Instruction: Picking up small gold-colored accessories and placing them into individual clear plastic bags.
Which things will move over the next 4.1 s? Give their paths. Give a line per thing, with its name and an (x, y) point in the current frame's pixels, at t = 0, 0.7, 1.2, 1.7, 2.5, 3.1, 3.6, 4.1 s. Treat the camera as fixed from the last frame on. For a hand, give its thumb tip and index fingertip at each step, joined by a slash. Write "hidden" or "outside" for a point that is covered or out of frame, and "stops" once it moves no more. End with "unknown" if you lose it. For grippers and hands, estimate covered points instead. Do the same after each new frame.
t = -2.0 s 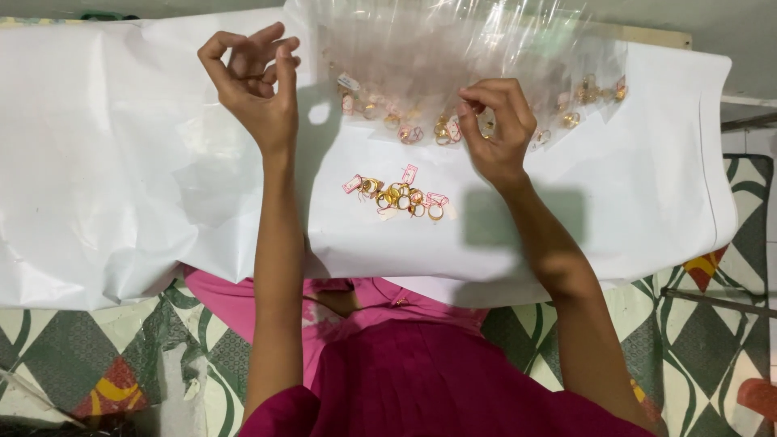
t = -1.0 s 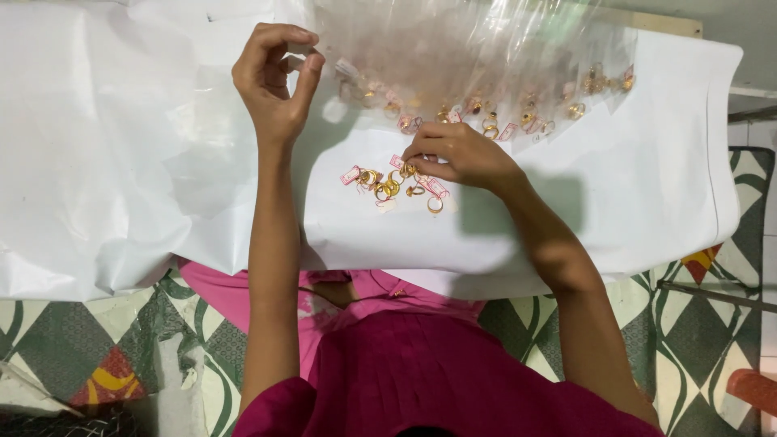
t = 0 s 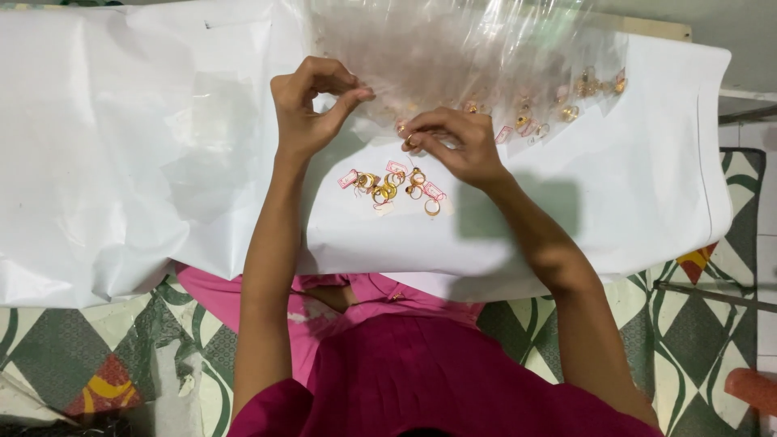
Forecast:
gold ring: (410, 143) (444, 102) (427, 110) (422, 110) (421, 115) (468, 108) (464, 137) (464, 137)
small clear plastic bag: (374, 97) (399, 112) (405, 118) (411, 118) (420, 118) (465, 89) (467, 107) hidden
left hand: (373, 94)/(347, 81) (398, 114)/(385, 103) (405, 119)/(393, 108) (412, 118)/(405, 106) (417, 125)/(406, 98) (341, 53)/(326, 39) (395, 89)/(392, 76) (242, 113)/(233, 81)
right hand: (412, 141)/(411, 130) (446, 108)/(463, 92) (432, 120)/(436, 113) (428, 124)/(432, 109) (429, 113)/(433, 105) (473, 81)/(473, 72) (481, 82)/(486, 65) (453, 106)/(454, 102)

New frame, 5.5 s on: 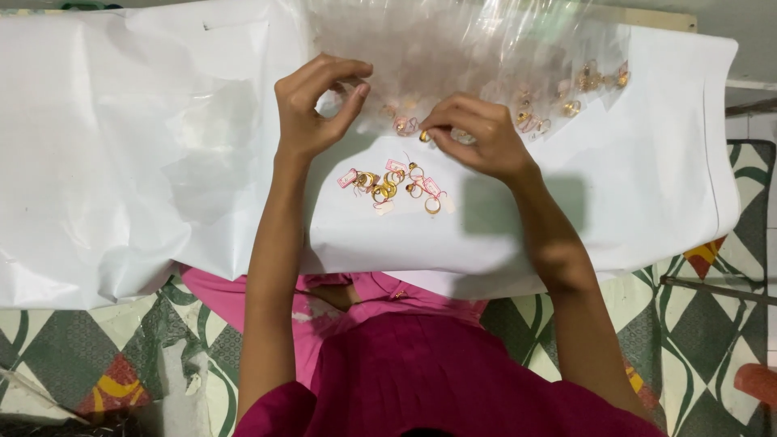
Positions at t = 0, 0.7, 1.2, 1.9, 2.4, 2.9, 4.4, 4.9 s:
gold ring: (425, 136) (438, 120) (435, 118) (431, 112) (427, 115) (424, 117) (455, 139) (449, 142)
small clear plastic bag: (373, 90) (396, 107) (401, 106) (408, 115) (412, 117) (415, 117) (459, 111) (454, 111)
left hand: (368, 85)/(368, 69) (389, 106)/(373, 97) (390, 106)/(382, 95) (401, 125)/(402, 96) (405, 127)/(406, 98) (404, 119)/(408, 96) (290, 87)/(254, 61) (237, 33)/(210, 24)
right hand: (432, 132)/(424, 127) (438, 120)/(430, 106) (439, 120)/(441, 110) (433, 118)/(443, 106) (428, 120)/(437, 102) (431, 115)/(429, 102) (464, 103)/(461, 93) (462, 102)/(466, 93)

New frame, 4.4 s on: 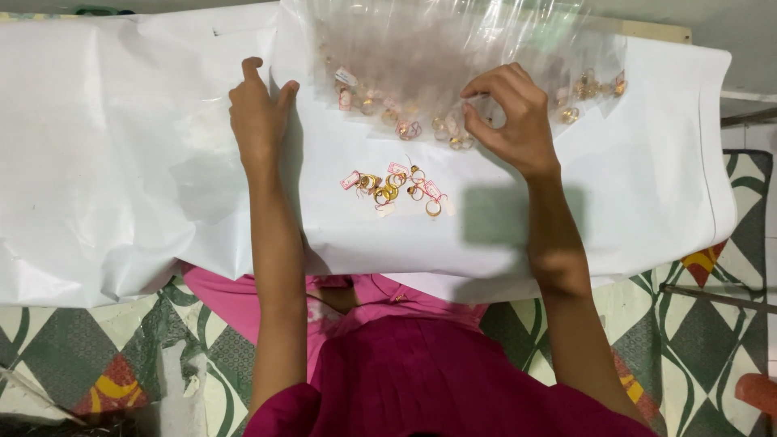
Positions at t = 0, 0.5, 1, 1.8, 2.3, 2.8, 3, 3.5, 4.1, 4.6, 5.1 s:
gold ring with tag: (418, 175) (418, 175) (418, 175) (421, 167) (429, 141) (426, 124) (429, 119) (436, 108) (440, 103) (443, 100) (432, 108)
small clear plastic bag: hidden (246, 48) (285, 40) (330, 69) (373, 77) (401, 112) (407, 106) (408, 97) (410, 94) (416, 102) (418, 112)
left hand: (294, 89)/(258, 64) (243, 37)/(217, 27) (283, 42)/(248, 16) (323, 55)/(307, 60) (364, 79)/(357, 73) (420, 124)/(412, 122) (415, 119)/(409, 119) (413, 110)/(393, 77) (396, 100)/(398, 85) (407, 108)/(404, 96) (409, 111)/(410, 98)
right hand: (466, 107)/(464, 96) (464, 106)/(468, 97) (425, 155)/(415, 151) (424, 162)/(415, 160) (432, 142)/(435, 129) (433, 127)/(438, 118) (440, 120)/(443, 113) (441, 119)/(447, 105) (444, 115)/(456, 104) (444, 112)/(456, 101) (435, 118)/(444, 110)

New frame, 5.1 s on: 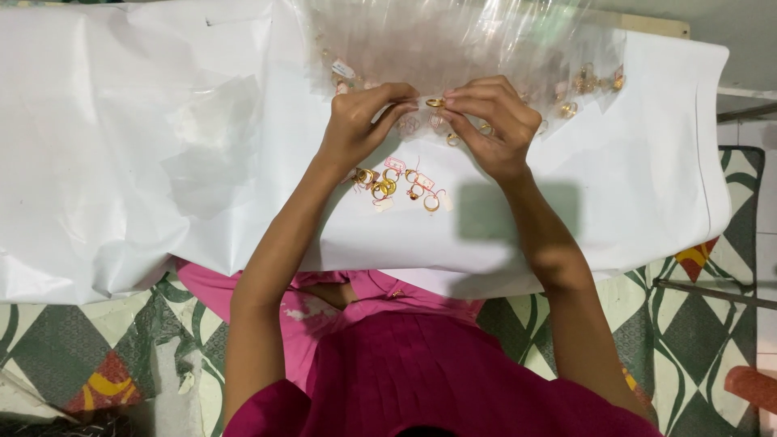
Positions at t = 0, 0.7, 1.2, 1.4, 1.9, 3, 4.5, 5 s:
gold ring with tag: (435, 103) (421, 101) (414, 98) (416, 101) (418, 106) (414, 110) (450, 125) (447, 131)
small clear plastic bag: (420, 107) (421, 109) (422, 110) (424, 111) (429, 111) (428, 106) (455, 99) (452, 104)
left hand: (411, 106)/(412, 92) (419, 110)/(419, 83) (419, 106)/(415, 90) (422, 112)/(418, 95) (422, 117)/(420, 100) (427, 139)/(415, 83) (428, 119)/(445, 109) (274, 38)/(271, 23)
right hand: (437, 113)/(447, 105) (415, 128)/(426, 93) (445, 103)/(463, 88) (451, 98)/(465, 90) (448, 101)/(458, 88) (440, 109)/(443, 103) (467, 77)/(462, 70) (463, 89)/(458, 82)

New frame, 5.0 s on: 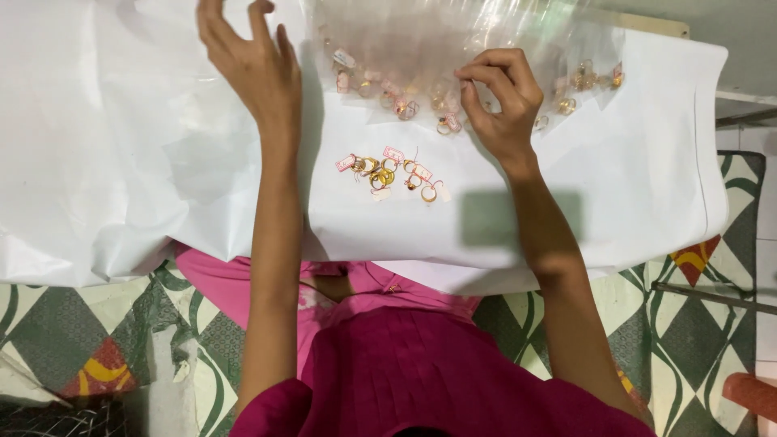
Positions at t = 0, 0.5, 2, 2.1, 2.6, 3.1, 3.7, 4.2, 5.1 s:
gold ring: (410, 166) (410, 166) (439, 119) (441, 110) (444, 89) (464, 75) (468, 77) (425, 132) (436, 96)
small clear plastic bag: hidden (258, 31) (360, 61) (375, 66) (408, 95) (399, 76) (399, 74) (396, 96) (411, 94)
left hand: (274, 29)/(271, 13) (256, 57)/(250, 22) (353, 53)/(341, 32) (368, 67)/(366, 54) (401, 93)/(382, 75) (386, 94)/(391, 42) (381, 91)/(385, 84) (360, 64)/(391, 76) (401, 90)/(391, 56)
right hand: (463, 81)/(458, 74) (462, 84)/(457, 75) (440, 125)/(439, 107) (440, 114)/(444, 99) (443, 98)/(451, 82) (463, 85)/(473, 72) (471, 85)/(478, 73) (428, 131)/(432, 132) (439, 105)/(442, 93)

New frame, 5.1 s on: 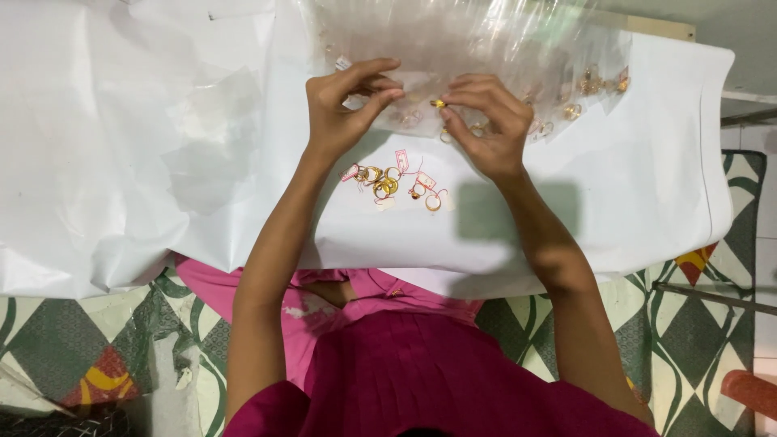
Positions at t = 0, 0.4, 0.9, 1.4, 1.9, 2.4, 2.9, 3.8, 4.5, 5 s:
gold ring: (438, 103) (449, 104) (434, 109) (426, 131) (446, 133) (446, 133) hidden hidden hidden hidden
gold ring with tag: hidden hidden hidden (393, 172) (393, 172) (393, 172) (406, 157) (431, 127) (451, 116) (441, 115)
small clear plastic bag: (414, 101) (425, 104) (426, 114) (435, 113) (454, 107) hidden hidden hidden hidden hidden
small clear plastic bag: hidden hidden hidden hidden hidden (273, 64) (306, 47) (366, 69) (389, 72) (413, 118)
left hand: (403, 97)/(394, 63) (407, 108)/(410, 85) (412, 112)/(414, 102) (409, 103)/(395, 64) (298, 79)/(264, 51) (267, 81)/(263, 58) (292, 26)/(243, 11) (370, 64)/(361, 68) (370, 71)/(360, 64) (438, 150)/(427, 116)
right hand: (441, 112)/(445, 100) (451, 110)/(460, 105) (439, 114)/(442, 107) (455, 103)/(452, 96) (471, 98)/(462, 81) (460, 103)/(457, 96) (397, 171)/(389, 160) (431, 127)/(436, 115) (446, 110)/(457, 101) (443, 115)/(447, 103)

